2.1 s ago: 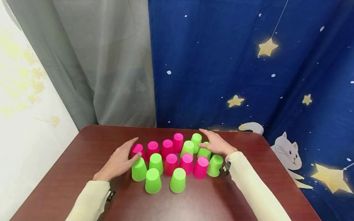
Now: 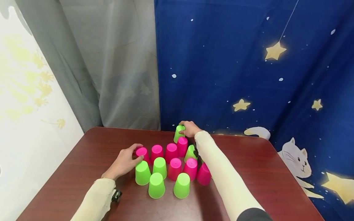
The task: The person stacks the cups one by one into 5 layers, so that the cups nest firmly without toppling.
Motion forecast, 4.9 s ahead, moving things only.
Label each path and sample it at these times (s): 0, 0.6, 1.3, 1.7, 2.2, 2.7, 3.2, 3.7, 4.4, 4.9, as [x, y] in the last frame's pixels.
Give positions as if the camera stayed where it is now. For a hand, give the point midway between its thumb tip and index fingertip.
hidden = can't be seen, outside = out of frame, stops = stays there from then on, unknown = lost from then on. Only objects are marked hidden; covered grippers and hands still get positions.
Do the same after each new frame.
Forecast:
pink plastic cup: [142, 155] [143, 154] [156, 136] [164, 135] stops
green plastic cup: [218, 171] [218, 171] [218, 171] [218, 171] [220, 169] [220, 168] [227, 149] [205, 131] [191, 134] [190, 134]
left hand: [139, 152] [140, 151] [153, 130] [161, 129] [164, 128] [154, 133] [138, 158] [140, 168] stops
right hand: [176, 129] [180, 125] [204, 142] [214, 154] [217, 164] [218, 164] [226, 145] [203, 126] [188, 129] [187, 129]

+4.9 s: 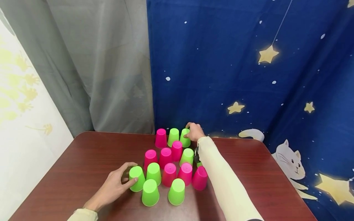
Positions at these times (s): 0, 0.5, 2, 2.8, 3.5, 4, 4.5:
green plastic cup: [137, 179] [137, 179] [147, 138] stops
green plastic cup: [199, 164] [199, 164] [206, 160] [203, 155] [198, 142] stops
left hand: [135, 173] [135, 173] [143, 131] [142, 133] [138, 169] [145, 184] [150, 188]
right hand: [182, 132] [183, 132] [203, 156] [200, 151] [196, 136] stops

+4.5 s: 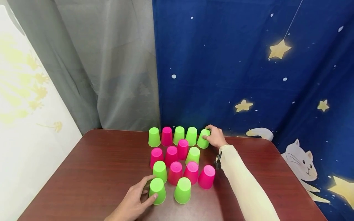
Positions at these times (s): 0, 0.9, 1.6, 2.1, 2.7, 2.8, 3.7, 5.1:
green plastic cup: [158, 191] [158, 188] [157, 166] [160, 150] [162, 135] [163, 133] [165, 123] [160, 123]
left hand: [155, 186] [157, 183] [155, 161] [156, 143] [159, 130] [160, 128] [160, 117] [156, 116]
right hand: [201, 133] [205, 131] [205, 142] [203, 162] [203, 172] [204, 173] stops

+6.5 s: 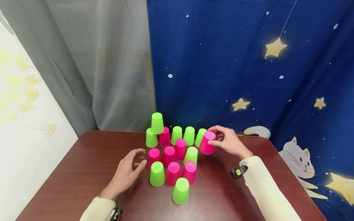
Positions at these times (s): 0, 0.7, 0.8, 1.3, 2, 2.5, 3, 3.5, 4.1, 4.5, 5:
pink plastic cup: [207, 142] [188, 126] [185, 124] [174, 123] [171, 123] [177, 127] stops
green plastic cup: [158, 174] [158, 174] [157, 174] [157, 173] [157, 173] [157, 174] [158, 156] [175, 127] [184, 119] [185, 120] [185, 123]
left hand: [142, 157] [150, 171] [151, 170] [153, 169] [154, 169] [155, 169] [156, 151] [171, 122] [181, 114] [182, 114] [184, 117]
right hand: [205, 138] [185, 121] [181, 120] [171, 118] [168, 117] [179, 119] [189, 136] [190, 166] [182, 187] [177, 189] [177, 190]

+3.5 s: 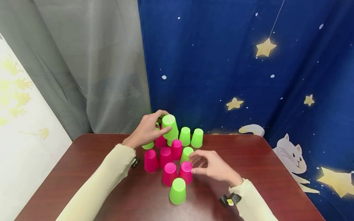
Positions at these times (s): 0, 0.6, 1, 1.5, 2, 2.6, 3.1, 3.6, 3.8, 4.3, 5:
green plastic cup: [170, 127] [179, 120] [181, 120] stops
green plastic cup: [178, 191] [178, 191] [177, 192] [177, 193] [177, 193] [181, 185] [188, 152] [192, 131] [194, 128] [193, 125] [193, 124]
pink plastic cup: [151, 161] [151, 161] [151, 161] [151, 161] [151, 161] [151, 161] [151, 162] [151, 162] [151, 162] [148, 162] [148, 132]
left hand: [167, 123] [176, 115] [178, 114] [179, 117] [177, 116] [164, 122] [147, 152] [149, 157] [149, 157] [145, 155] [146, 125]
right hand: [186, 166] [179, 186] [174, 189] [173, 190] [173, 189] [178, 180] [186, 145] [190, 124] [192, 122] [190, 119] [192, 117]

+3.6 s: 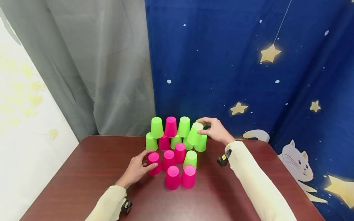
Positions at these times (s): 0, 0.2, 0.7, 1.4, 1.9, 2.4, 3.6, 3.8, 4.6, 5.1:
pink plastic cup: [154, 164] [154, 164] [152, 164] [152, 134] [160, 111] stops
pink plastic cup: [188, 177] [188, 177] [188, 177] [188, 177] [188, 177] [189, 177] [189, 177] [190, 174] [188, 156] [185, 132]
left hand: [152, 159] [152, 159] [149, 158] [151, 128] [159, 103] [159, 103] [150, 111] [143, 122] [165, 168] [170, 173]
right hand: [194, 128] [195, 125] [194, 122] [196, 121] [184, 142] [184, 171] [185, 172] [186, 169] [184, 149] [182, 125]

